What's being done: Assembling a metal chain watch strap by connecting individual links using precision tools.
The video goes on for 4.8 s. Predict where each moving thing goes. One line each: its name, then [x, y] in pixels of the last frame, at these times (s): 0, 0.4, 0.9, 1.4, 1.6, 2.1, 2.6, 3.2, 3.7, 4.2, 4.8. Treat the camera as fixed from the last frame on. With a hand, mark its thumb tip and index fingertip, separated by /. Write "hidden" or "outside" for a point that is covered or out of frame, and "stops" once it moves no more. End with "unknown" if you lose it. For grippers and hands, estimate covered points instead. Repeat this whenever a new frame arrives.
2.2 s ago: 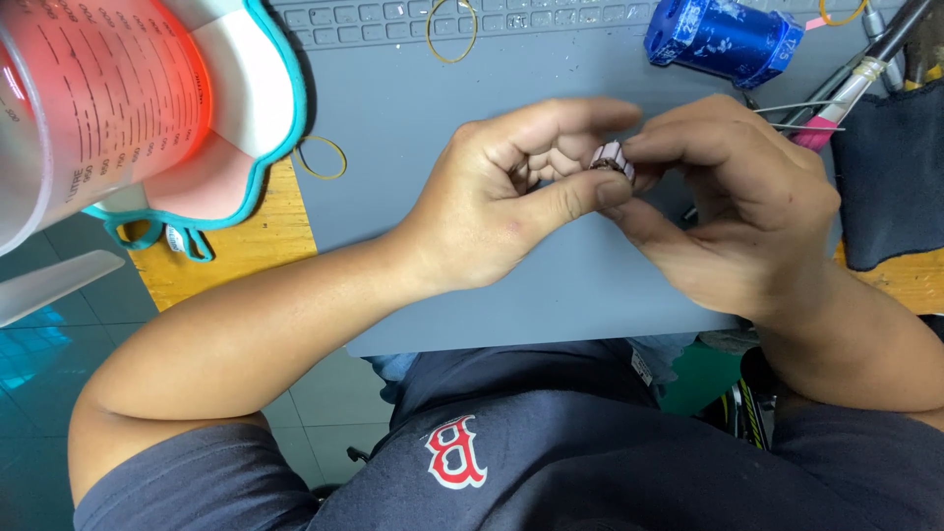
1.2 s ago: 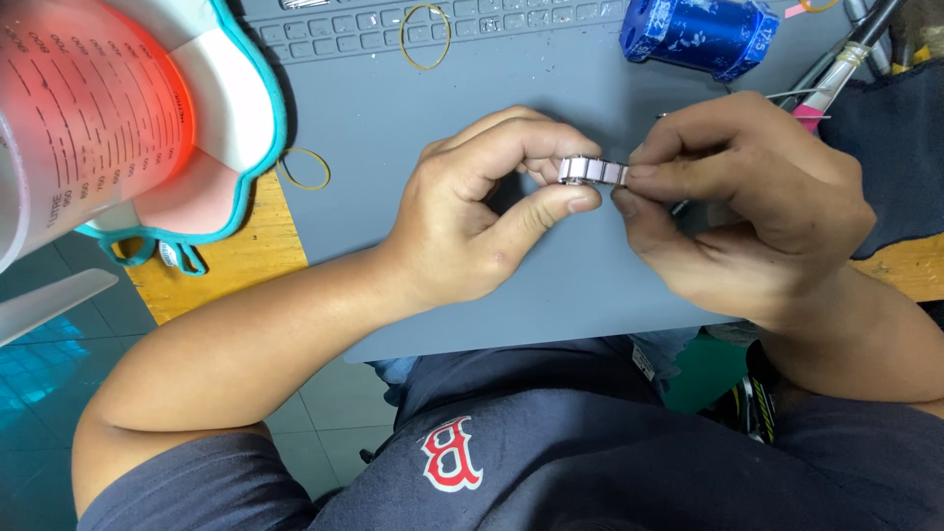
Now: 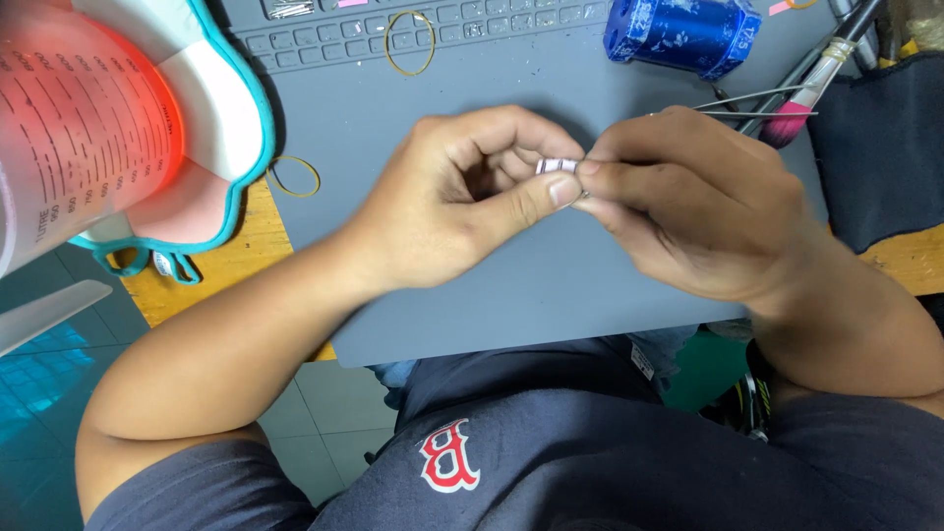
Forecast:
pink and silver metal link watch: [561, 168] [547, 195] [579, 164] [567, 191] [573, 184] [566, 112] [565, 115] [560, 144] [587, 158] [586, 145] [642, 169]
left hand: [571, 187]/[579, 174] [566, 221]/[570, 206] [574, 192]/[591, 167] [573, 218]/[568, 208] [574, 214]/[569, 207] [551, 146]/[570, 131] [550, 144]/[574, 127] [562, 180]/[575, 165] [573, 197]/[580, 181] [568, 179]/[577, 168] [602, 195]/[604, 186]
right hand: [585, 189]/[587, 176] [576, 195]/[573, 203] [595, 175]/[605, 149] [596, 187]/[595, 177] [606, 164]/[608, 173] [594, 145]/[591, 143] [573, 152]/[573, 153] [581, 164]/[584, 169] [671, 138]/[681, 121] [689, 134]/[698, 155] [676, 242]/[700, 243]

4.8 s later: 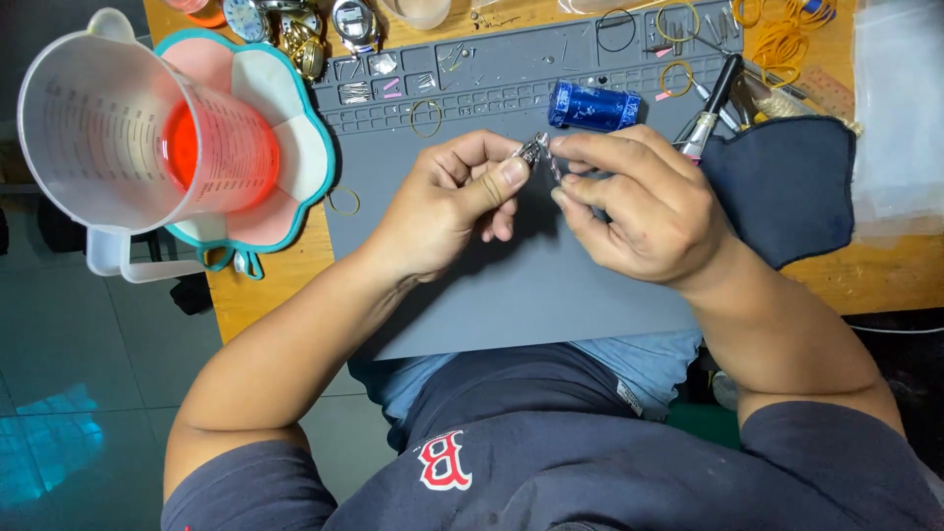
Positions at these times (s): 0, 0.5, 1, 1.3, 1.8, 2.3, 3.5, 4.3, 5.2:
pink and silver metal link watch: [540, 150] [546, 140] [543, 131] [540, 168] [495, 157] [525, 161] [525, 158] [529, 160] [538, 181]
left hand: [522, 171]/[529, 172] [531, 155]/[543, 160] [527, 149]/[531, 154] [530, 199]/[528, 198] [519, 182]/[524, 153] [513, 179]/[515, 159] [505, 169]/[515, 137] [505, 167]/[519, 129] [510, 180]/[530, 187]
right hand: [559, 187]/[575, 190] [550, 178]/[560, 176] [575, 155]/[584, 154] [592, 123]/[601, 113] [525, 194]/[535, 108] [554, 168]/[567, 137] [541, 175]/[545, 157] [555, 159]/[558, 142] [556, 157]/[558, 151]

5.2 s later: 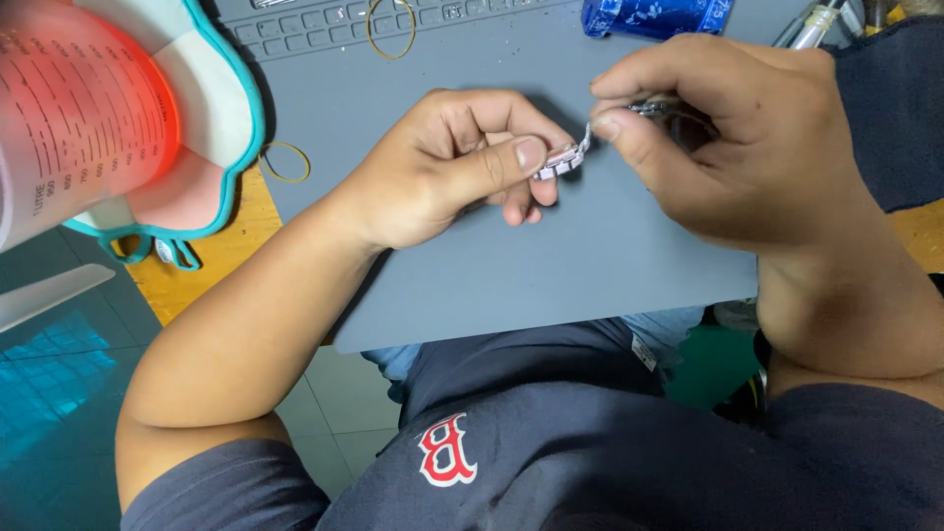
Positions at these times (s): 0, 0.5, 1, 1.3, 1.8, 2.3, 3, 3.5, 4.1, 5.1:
pink and silver metal link watch: [578, 150] [570, 194] [546, 178] [544, 187] [567, 145] [569, 148] [552, 121] [544, 116] [541, 123] [568, 140]
left hand: [540, 157]/[566, 160] [527, 166]/[559, 185] [510, 154]/[547, 175] [517, 158]/[540, 190] [550, 180]/[564, 93] [551, 170]/[558, 111] [540, 152]/[546, 111] [546, 150]/[550, 121] [546, 156]/[538, 114] [544, 145]/[556, 116]
right hand: [606, 108]/[610, 99] [600, 230]/[574, 164] [577, 179]/[550, 125] [530, 206]/[538, 151] [560, 150]/[561, 120] [563, 151]/[571, 124] [594, 142]/[576, 72] [561, 142]/[558, 71] [551, 146]/[561, 86] [551, 151]/[581, 98]

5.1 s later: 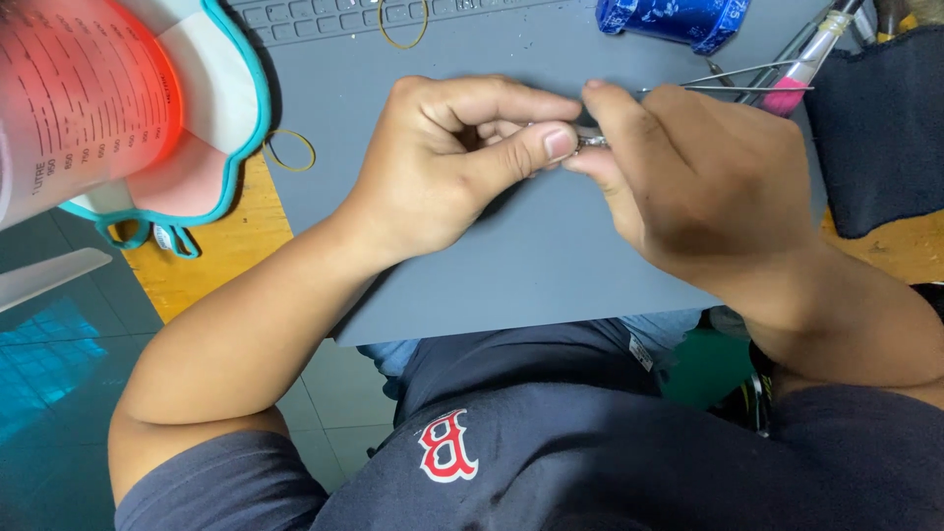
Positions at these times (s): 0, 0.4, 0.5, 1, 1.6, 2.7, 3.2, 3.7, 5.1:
pink and silver metal link watch: [587, 139] [577, 74] [569, 67] [541, 78] [546, 114] [557, 123] [552, 91] [550, 88] [539, 178]
left hand: [564, 143]/[577, 114] [533, 96]/[539, 66] [524, 86]/[530, 58] [503, 67]/[508, 30] [535, 95]/[537, 75] [541, 147]/[563, 90] [543, 116]/[560, 84] [540, 108]/[548, 76] [551, 201]/[554, 193]
right hand: [569, 150]/[600, 97] [620, 109]/[618, 40] [616, 109]/[614, 46] [574, 138]/[575, 110] [536, 158]/[529, 144] [556, 169]/[559, 162] [563, 144]/[572, 129] [537, 149]/[557, 127] [563, 195]/[574, 204]

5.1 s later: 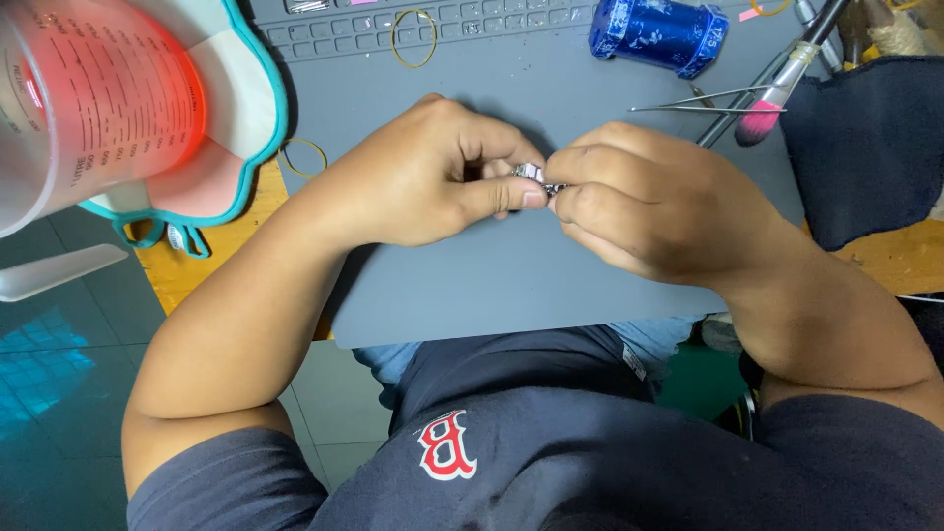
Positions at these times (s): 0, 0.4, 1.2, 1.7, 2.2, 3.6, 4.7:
pink and silver metal link watch: [535, 177] [553, 131] [556, 104] [548, 93] [556, 112] [575, 143] [583, 133]
left hand: [546, 198]/[549, 192] [551, 151]/[567, 149] [544, 119]/[570, 99] [530, 104]/[563, 87] [545, 117]/[576, 109] [560, 179]/[560, 104] [550, 154]/[561, 113]
right hand: [558, 193]/[567, 202] [599, 125]/[597, 156] [597, 109]/[590, 142] [583, 104]/[584, 96] [561, 112]/[586, 106] [573, 174]/[585, 105] [572, 160]/[589, 99]

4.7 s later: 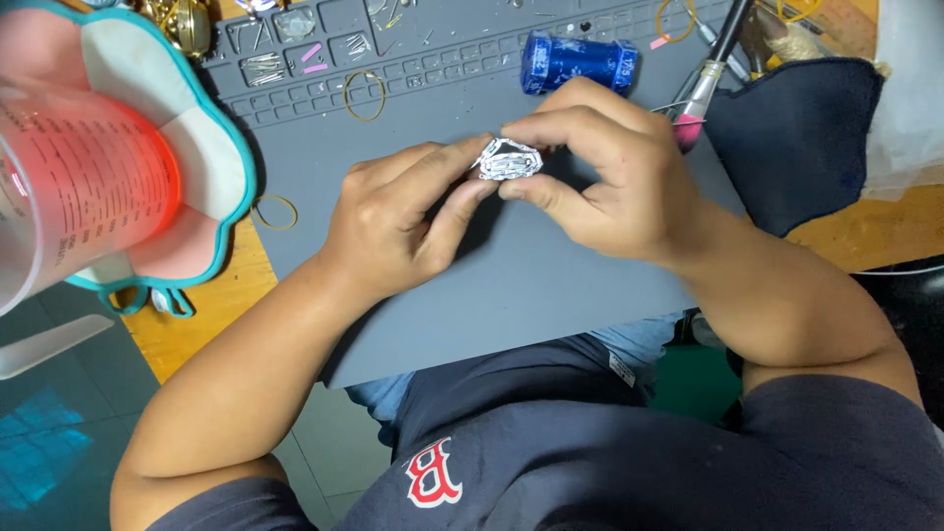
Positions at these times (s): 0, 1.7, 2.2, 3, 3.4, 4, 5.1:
pink and silver metal link watch: [509, 159] [512, 171] [517, 173] [522, 183] [522, 188] [499, 149] [481, 145]
yellow rubber band: [676, 18] [676, 18] [644, 44] [591, 87] [557, 91] [520, 154] [508, 159]
left hand: [483, 180]/[488, 144] [491, 193]/[503, 161] [499, 193]/[495, 154] [502, 201]/[498, 158] [502, 206]/[505, 164] [482, 173]/[471, 133] [455, 169]/[445, 134]

